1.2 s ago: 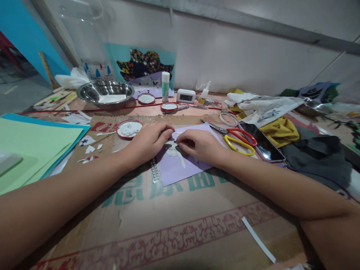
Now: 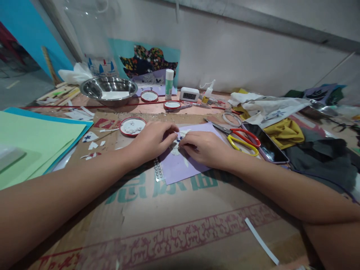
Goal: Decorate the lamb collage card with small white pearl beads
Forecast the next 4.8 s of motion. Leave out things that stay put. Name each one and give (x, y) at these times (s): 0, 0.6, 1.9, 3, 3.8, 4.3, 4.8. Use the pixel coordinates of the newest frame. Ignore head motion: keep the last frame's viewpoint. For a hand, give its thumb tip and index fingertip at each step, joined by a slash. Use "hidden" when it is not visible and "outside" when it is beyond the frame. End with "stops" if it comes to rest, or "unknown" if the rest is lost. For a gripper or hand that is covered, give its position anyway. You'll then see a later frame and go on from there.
stainless steel bowl: (109, 90) (109, 90) (114, 86) (124, 76) (118, 82) (122, 85) (122, 85)
thin white tape roll: (232, 119) (232, 119) (232, 119) (232, 119) (232, 119) (230, 118) (216, 108)
left hand: (178, 134)/(178, 134) (170, 128)/(175, 130) (105, 90)/(107, 91) (116, 97)/(119, 100) (135, 99)/(124, 110) (158, 125)/(151, 131) (162, 122)/(159, 124)
right hand: (184, 146)/(180, 149) (185, 146)/(179, 148) (189, 145)/(186, 149) (189, 145)/(185, 151) (183, 147)/(175, 146) (232, 122)/(234, 120) (234, 101)/(228, 103)

